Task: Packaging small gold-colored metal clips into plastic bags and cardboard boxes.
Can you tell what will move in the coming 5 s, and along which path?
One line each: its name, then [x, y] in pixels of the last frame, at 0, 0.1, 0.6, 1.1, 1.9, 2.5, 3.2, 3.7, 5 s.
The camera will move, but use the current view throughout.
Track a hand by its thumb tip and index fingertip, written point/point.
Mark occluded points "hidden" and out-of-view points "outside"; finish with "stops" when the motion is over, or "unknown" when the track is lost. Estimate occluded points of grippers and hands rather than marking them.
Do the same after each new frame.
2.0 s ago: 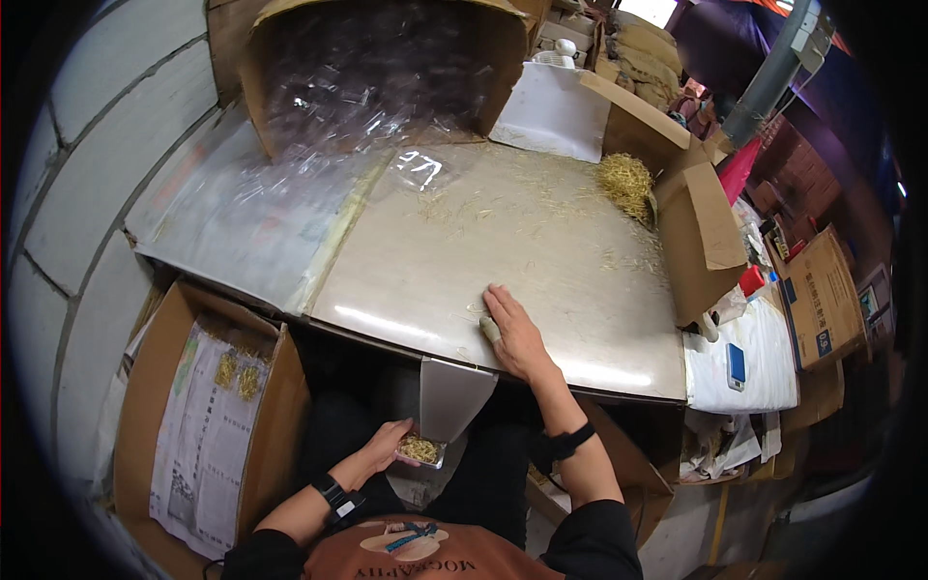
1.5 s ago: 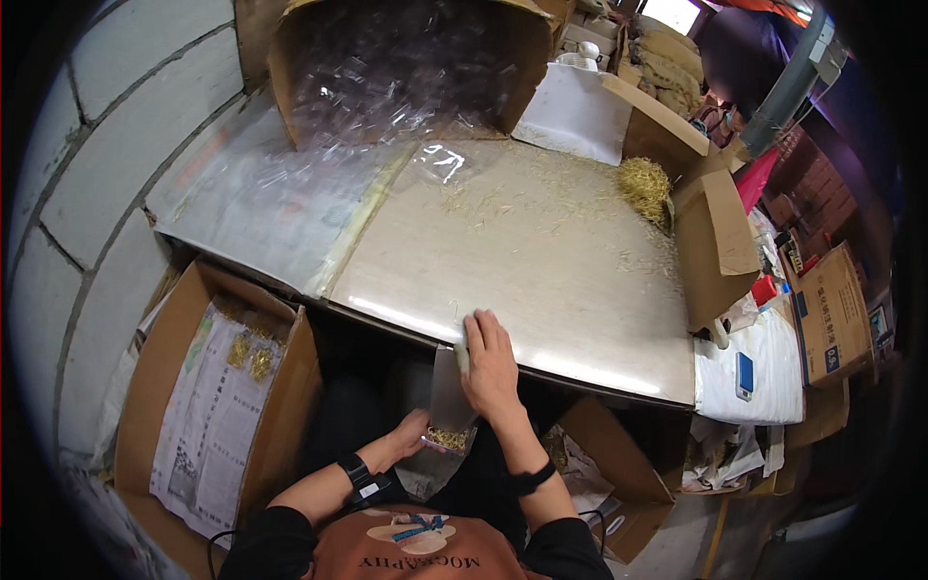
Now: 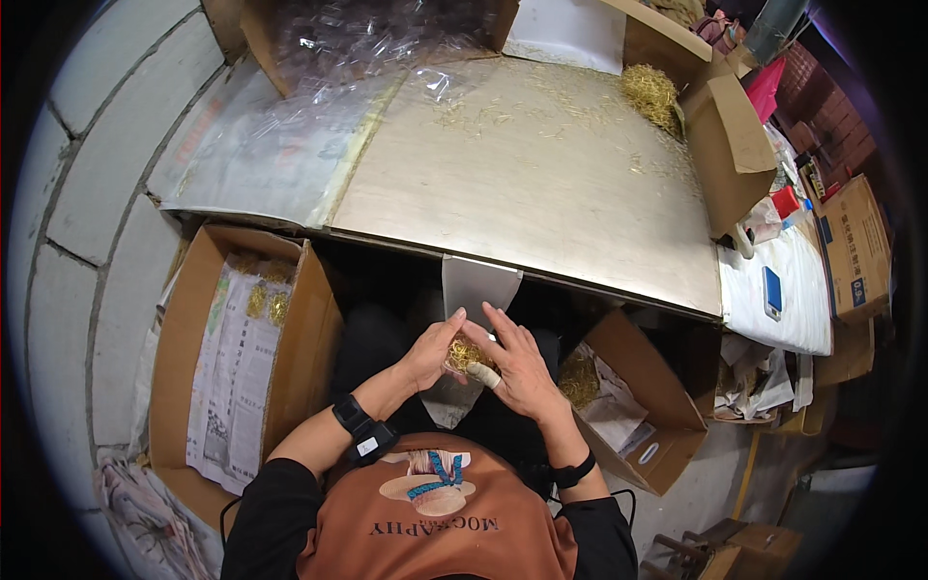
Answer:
clear plastic clip case: [467, 355] [473, 361] [466, 341] [458, 342] [457, 330] [451, 328] [449, 327] [460, 330] [354, 273]
left hand: [461, 312]/[485, 338] [465, 316]/[489, 341] [457, 321]/[472, 319] [449, 318]/[464, 315] [450, 344]/[460, 310] [429, 307]/[445, 305] [433, 305]/[448, 309] [440, 306]/[456, 312] [310, 252]/[329, 259]
right hand: [473, 370]/[472, 324] [484, 359]/[486, 312] [488, 371]/[496, 328] [470, 374]/[471, 331] [476, 371]/[470, 333] [444, 369]/[443, 326] [438, 367]/[443, 323] unknown

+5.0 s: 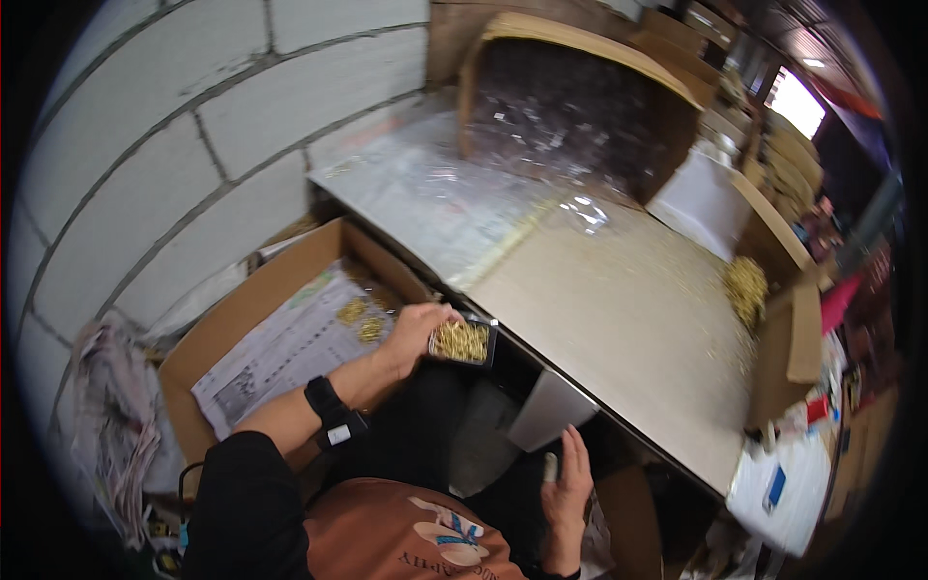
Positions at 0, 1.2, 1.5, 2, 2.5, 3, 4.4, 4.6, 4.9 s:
clear plastic clip case: [463, 341] [342, 288] [342, 288] [342, 288] [342, 288] [342, 288] [342, 288] hidden hidden
clear plastic clip case: [586, 213] [586, 213] [586, 213] [601, 200] [555, 294] [477, 395] [502, 462] [479, 449] [495, 455]
left hand: [443, 306]/[454, 320] [316, 312]/[313, 316] [413, 229]/[411, 234] [573, 226]/[592, 206] [550, 273]/[556, 273] [466, 363]/[489, 376] [497, 430]/[506, 448] [480, 424]/[490, 442] [509, 428]/[510, 452]
right hand: [553, 458]/[565, 432] [564, 440]/[559, 410] [662, 308]/[673, 293] [610, 267]/[626, 255] [600, 352]/[608, 328] [598, 327]/[607, 310] [532, 474]/[536, 452] [519, 461]/[524, 445] [518, 450]/[509, 441]

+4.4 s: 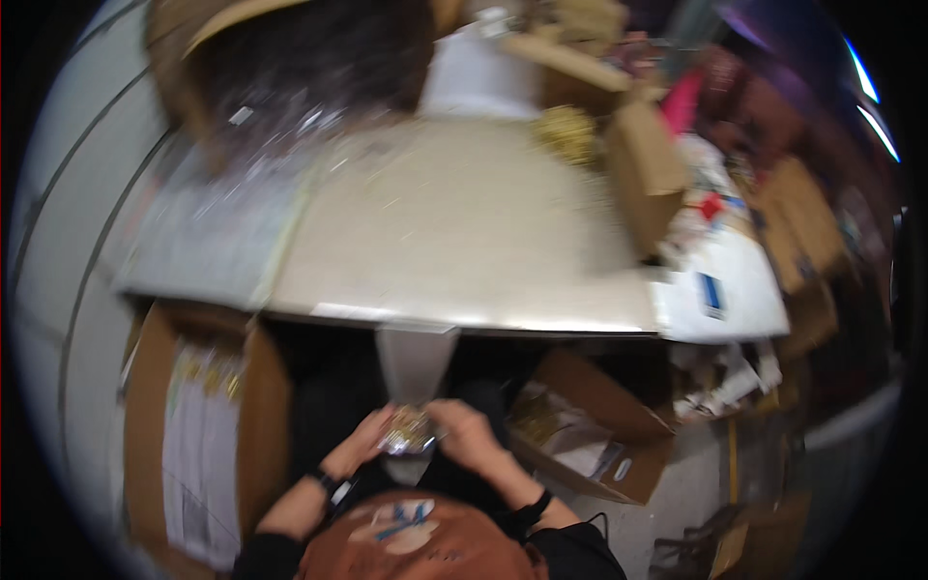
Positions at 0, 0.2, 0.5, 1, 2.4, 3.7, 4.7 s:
clear plastic clip case: [409, 431] [379, 430] [395, 426] hidden [376, 389] [350, 386] [372, 398]
left hand: [387, 404]/[408, 414] [367, 410]/[390, 418] [387, 401]/[408, 418] [382, 392]/[398, 391] [362, 363]/[376, 360] [337, 362]/[349, 358] [367, 399]/[384, 382]
right hand: [438, 427]/[424, 407] [421, 422]/[414, 405] [413, 413]/[402, 407] [383, 433]/[383, 404] [366, 401]/[361, 370] [338, 394]/[339, 384] [385, 413]/[385, 370]

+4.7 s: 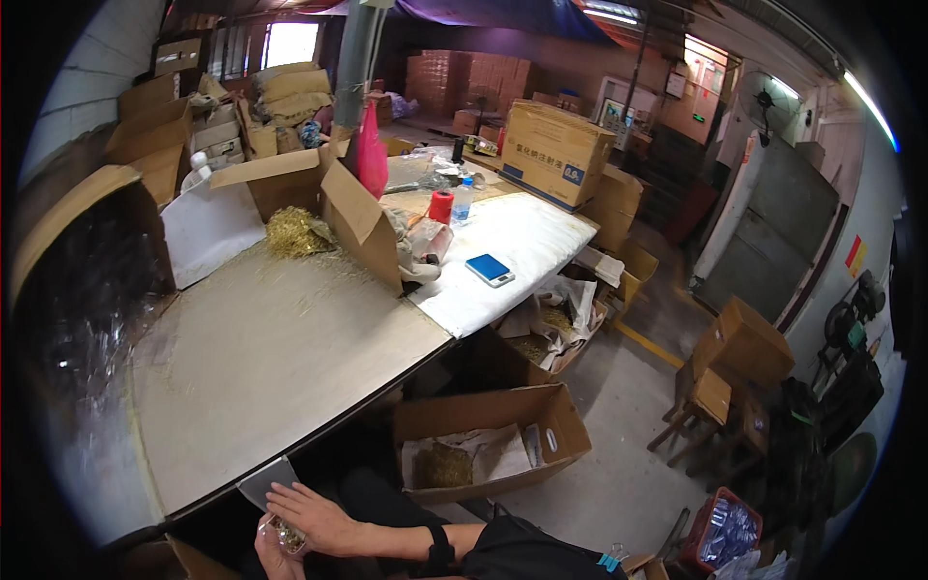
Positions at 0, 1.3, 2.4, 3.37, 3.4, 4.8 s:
clear plastic clip case: [287, 532] [310, 562] [341, 536] [314, 539] [312, 539] [298, 520]
left hand: [271, 532]/[276, 514] [287, 556]/[301, 550] [311, 522]/[329, 520] [297, 526]/[311, 525] [291, 524]/[308, 522] [272, 518]/[287, 503]
right hand: [297, 536]/[268, 504] [181, 400]/[176, 368] [243, 461]/[226, 445] [329, 533]/[304, 510] [330, 535]/[301, 513] [321, 529]/[296, 518]

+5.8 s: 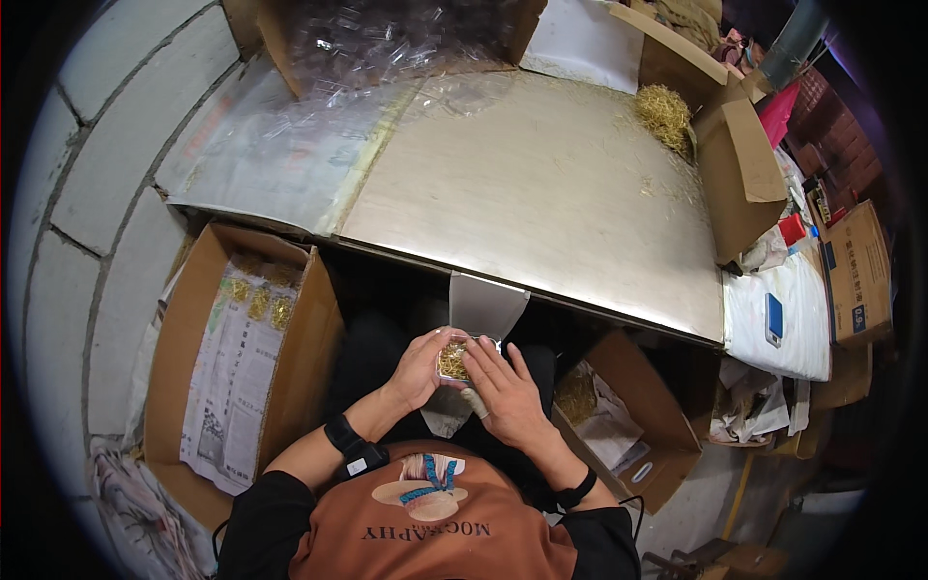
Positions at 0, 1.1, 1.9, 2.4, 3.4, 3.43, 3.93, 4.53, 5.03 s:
clear plastic clip case: [461, 361] [219, 326] stops
clear plastic clip case: [464, 97] [464, 97] [464, 97] [464, 97] [458, 122] [469, 125] [527, 240] [520, 338] [451, 341]
left hand: [443, 330]/[465, 336] [221, 334]/[224, 334] [207, 322]/[210, 327] [430, 107]/[429, 103] [456, 141]/[451, 117] [464, 141]/[456, 119] [513, 246]/[508, 196] [520, 341]/[527, 306] [441, 339]/[455, 309]
right hand: [470, 392]/[466, 355] [484, 343]/[470, 316] [631, 142]/[639, 134] [558, 84]/[573, 78] [521, 189]/[526, 176] [516, 178]/[522, 169] [528, 253]/[510, 256] [513, 341]/[505, 336] [454, 364]/[449, 350]

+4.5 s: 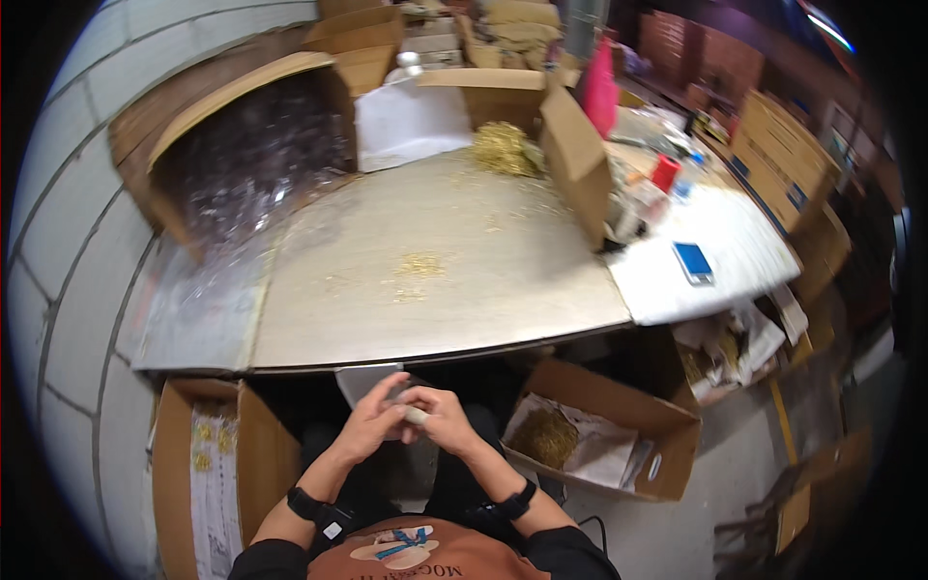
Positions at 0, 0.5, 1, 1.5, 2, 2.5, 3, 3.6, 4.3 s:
clear plastic clip case: [399, 405] [351, 426] [320, 427] [388, 451] [393, 444] [400, 467] [398, 461] [395, 460] [385, 471]
bunch of small gold clips: [416, 271] [416, 271] [416, 271] [387, 310] [399, 442] [404, 468] [402, 462] [400, 459] [390, 472]
left hand: [402, 407]/[404, 376] [349, 427]/[356, 400] [315, 421]/[315, 412] [379, 445]/[382, 434] [380, 428]/[407, 428] [393, 446]/[408, 445] [388, 438]/[401, 439] [385, 435]/[403, 436] [372, 441]/[398, 455]
right hand: [399, 409]/[394, 407] [365, 444]/[356, 433] [358, 319]/[353, 294] [381, 310]/[374, 289] [399, 393]/[379, 379] [518, 229]/[527, 213] [407, 323]/[407, 296] [385, 332]/[385, 311] [437, 446]/[426, 433]

